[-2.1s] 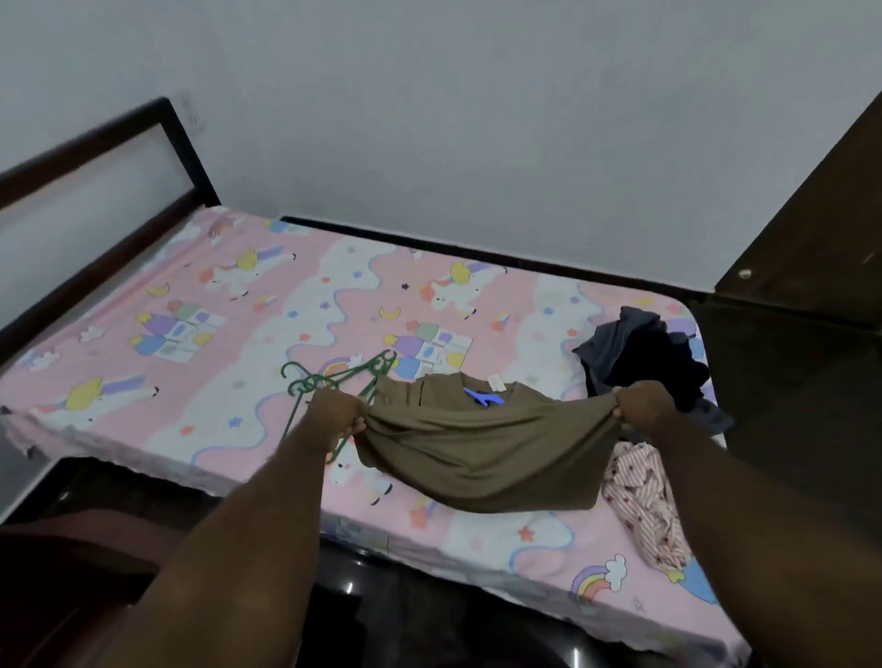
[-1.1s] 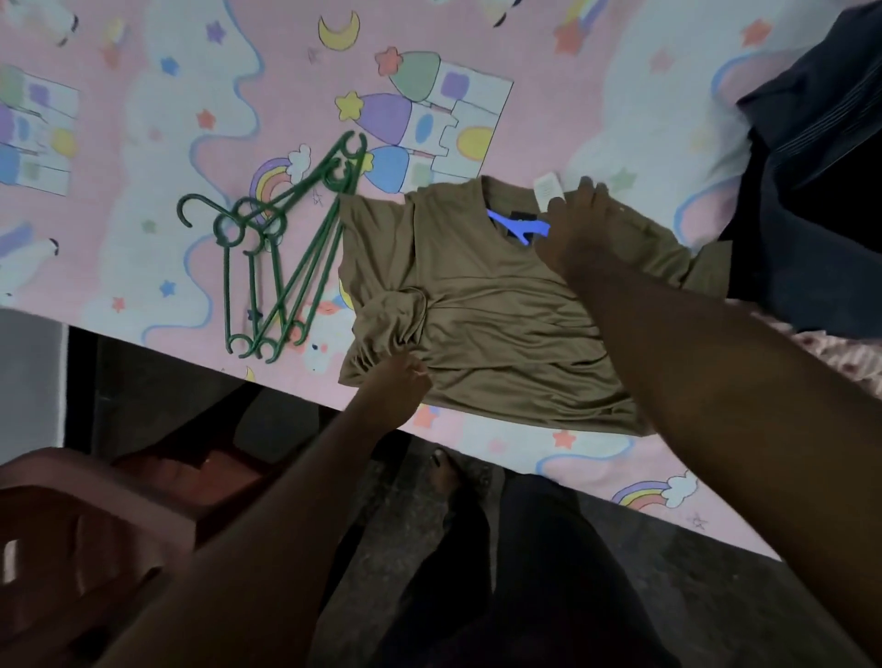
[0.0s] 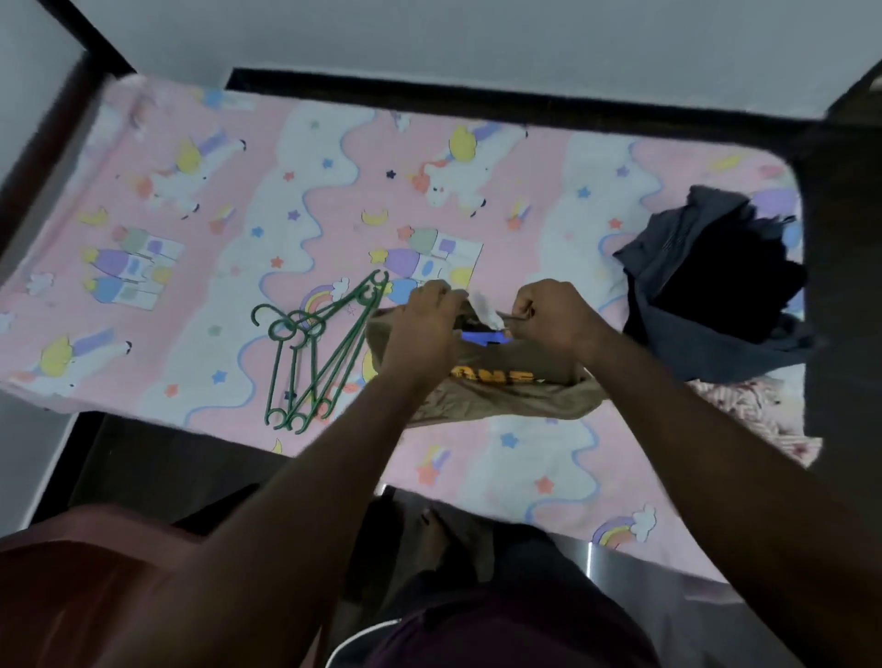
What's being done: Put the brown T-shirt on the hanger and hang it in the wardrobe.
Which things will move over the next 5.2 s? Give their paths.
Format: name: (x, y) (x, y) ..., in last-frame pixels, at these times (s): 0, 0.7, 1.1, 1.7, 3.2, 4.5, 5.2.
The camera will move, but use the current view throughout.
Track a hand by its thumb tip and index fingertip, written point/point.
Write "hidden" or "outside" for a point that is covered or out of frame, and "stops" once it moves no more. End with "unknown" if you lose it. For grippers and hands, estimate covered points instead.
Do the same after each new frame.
brown T-shirt: (489, 376) (441, 406) (432, 448) (505, 440) (580, 480) (552, 427) (550, 404)
blue plastic hanger: (482, 336) (477, 246) (472, 255) (614, 188) (691, 174) (559, 90) (532, 33)
left hand: (451, 337)/(456, 292) (356, 276)/(353, 267) (342, 320)/(322, 320) (415, 298)/(393, 298) (558, 235)/(551, 210) (382, 205)/(402, 209) (344, 177)/(385, 173)
right hand: (513, 330)/(524, 328) (555, 198)/(567, 161) (670, 206)/(632, 194) (760, 123)/(754, 73) outside/(875, 98) (831, 206)/(812, 220) outside

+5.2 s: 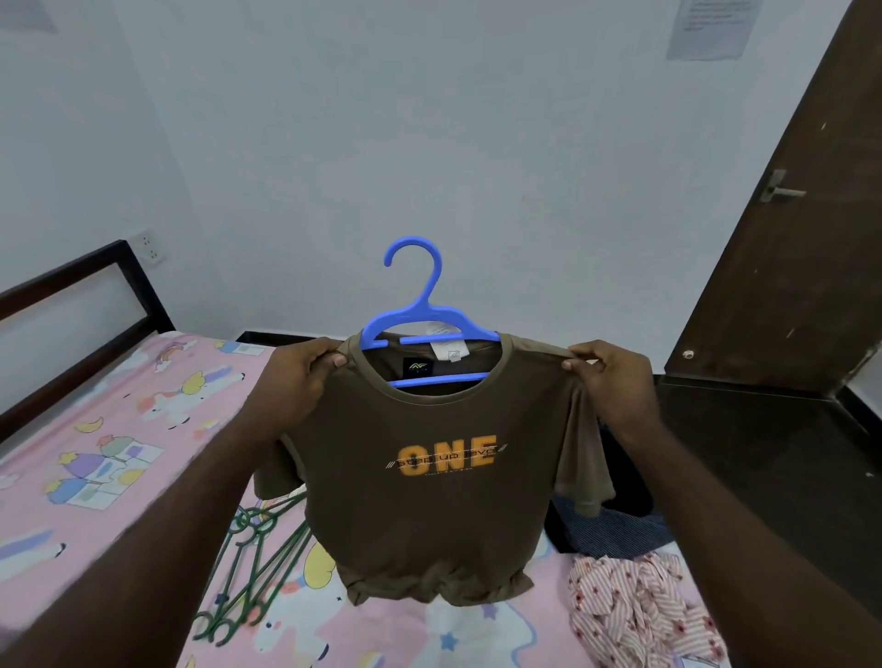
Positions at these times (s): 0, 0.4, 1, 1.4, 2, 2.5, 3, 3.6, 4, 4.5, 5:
brown T-shirt: (434, 479) (434, 482) (429, 489) (434, 489) (435, 486) (431, 479) (435, 472) (419, 403) (426, 346) (430, 418) (461, 572)
blue plastic hanger: (423, 315) (433, 323) (427, 321) (424, 323) (419, 311) (411, 305) (420, 301) (379, 184) (396, 128) (423, 349) (482, 622)
left hand: (337, 356)/(354, 353) (341, 360)/(357, 356) (333, 361)/(348, 358) (352, 356)/(363, 351) (348, 351)/(364, 342) (340, 346)/(354, 335) (347, 344)/(359, 330) (279, 279)/(275, 275) (280, 215)/(282, 208) (310, 407)/(322, 399) outside
right hand: (568, 361)/(568, 351) (528, 353)/(514, 349) (508, 354)/(493, 358) (502, 354)/(494, 353) (506, 334)/(497, 323) (532, 333)/(518, 332) (515, 329)/(500, 323) (487, 215)/(486, 219) (503, 168)/(510, 175) (510, 359)/(515, 367) (570, 652)/(589, 665)

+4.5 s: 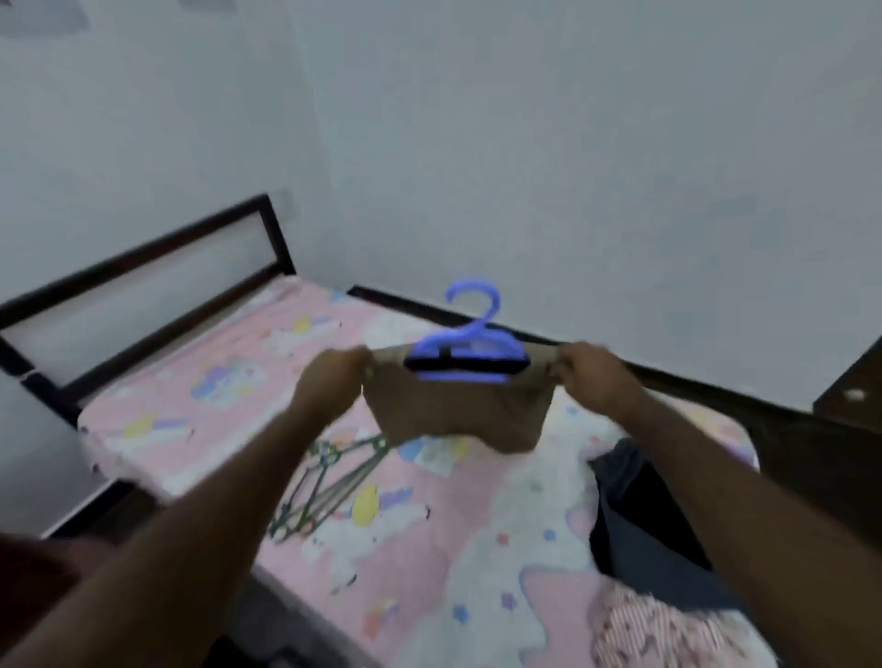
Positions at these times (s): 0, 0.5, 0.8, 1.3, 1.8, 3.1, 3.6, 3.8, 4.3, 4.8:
brown T-shirt: (462, 409) (474, 565) (468, 575) (420, 602) outside hidden hidden hidden hidden hidden
blue plastic hanger: (469, 337) (482, 619) (479, 450) (455, 643) (394, 586) hidden hidden hidden hidden hidden
left hand: (350, 373)/(363, 368) (388, 667)/(383, 657) (366, 505)/(370, 497) outside outside unknown
right hand: (563, 365)/(569, 375) outside (564, 503)/(569, 510) outside (512, 629)/(523, 646) unknown

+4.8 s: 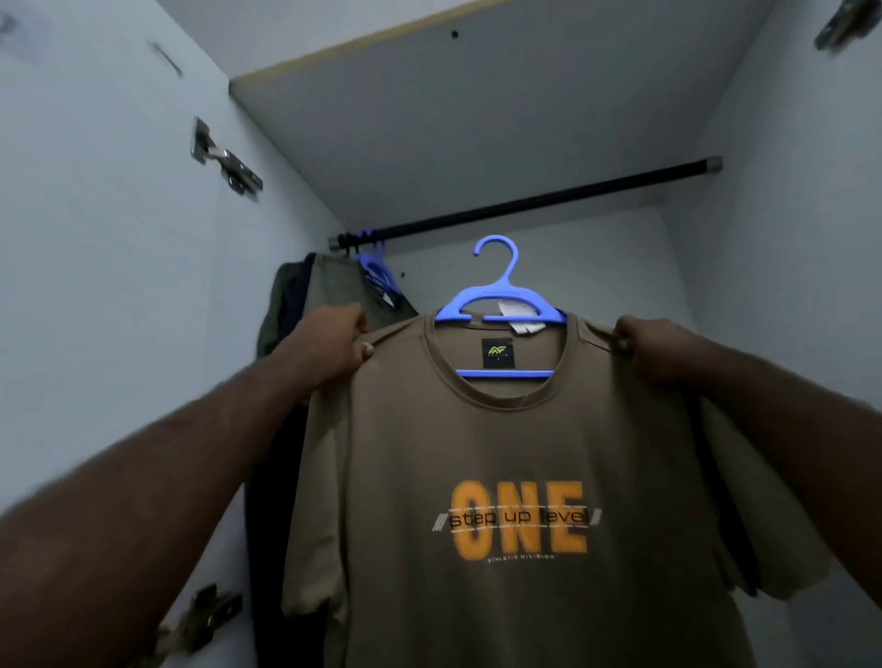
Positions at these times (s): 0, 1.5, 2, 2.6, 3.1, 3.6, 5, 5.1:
brown T-shirt: (521, 544) (401, 391) (375, 376) (365, 385) (381, 397) (400, 415) (441, 435) (438, 434)
blue plastic hanger: (502, 292) (419, 267) (397, 248) (383, 253) (384, 262) stops
left hand: (370, 343)/(363, 327) (348, 237)/(351, 227) (327, 222)/(332, 212) (323, 244)/(329, 225) (332, 275)/(319, 274) (326, 313)/(316, 316) (419, 346)/(403, 332) (411, 391)/(381, 352)
right hand: (627, 343)/(621, 339) (483, 321)/(478, 319) (451, 303)/(446, 301) (433, 316)/(428, 314) (400, 299)/(396, 299) (353, 318)/(354, 316) (388, 313)/(379, 318) (397, 318)/(387, 321)

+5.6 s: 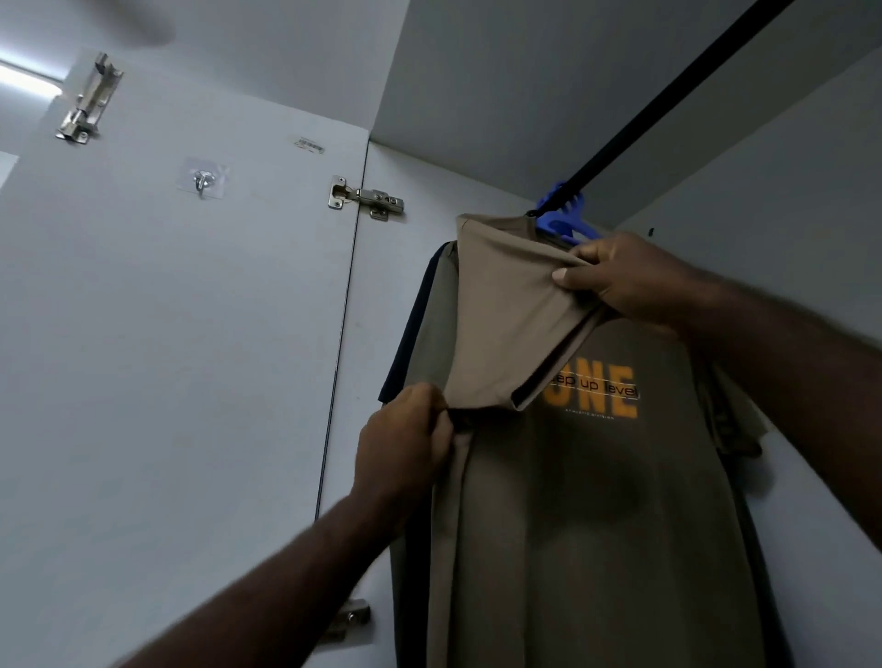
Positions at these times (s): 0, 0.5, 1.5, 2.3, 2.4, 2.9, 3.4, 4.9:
brown T-shirt: (593, 461) (596, 472) (557, 457) (570, 455) (574, 455) (577, 440) (583, 425) (586, 428)
left hand: (445, 413)/(435, 418) (478, 408)/(465, 417) (506, 369)/(495, 304) (593, 411)/(598, 348) (612, 410)/(620, 349) (698, 422)/(713, 365) (767, 369)/(757, 376) (736, 324)/(725, 351)
right hand: (552, 275)/(546, 283) (580, 305)/(578, 313) (526, 346)/(528, 360) (745, 359)/(747, 373) (755, 372)/(774, 403) (800, 346)/(804, 365) (745, 322)/(742, 333) (815, 286)/(823, 255)

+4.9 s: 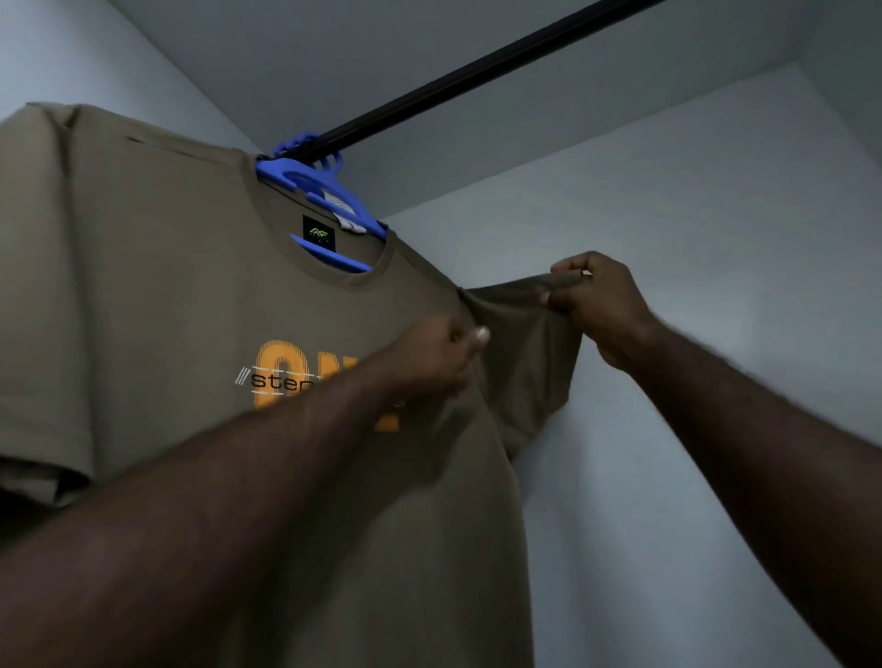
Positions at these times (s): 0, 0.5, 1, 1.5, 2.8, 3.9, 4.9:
brown T-shirt: (310, 455) (321, 475) (293, 473) (285, 481) (330, 462) (321, 486) (300, 630)
left hand: (490, 328)/(472, 357) (497, 277)/(515, 281) (437, 336)/(440, 339) (441, 369)/(441, 368) (456, 315)/(475, 287) (393, 328)/(400, 330) outside
right hand: (544, 302)/(552, 275) (492, 390)/(519, 357) (470, 393)/(483, 400) (493, 376)/(480, 392) (607, 313)/(607, 317) (501, 440)/(511, 425) (503, 569)/(509, 593)

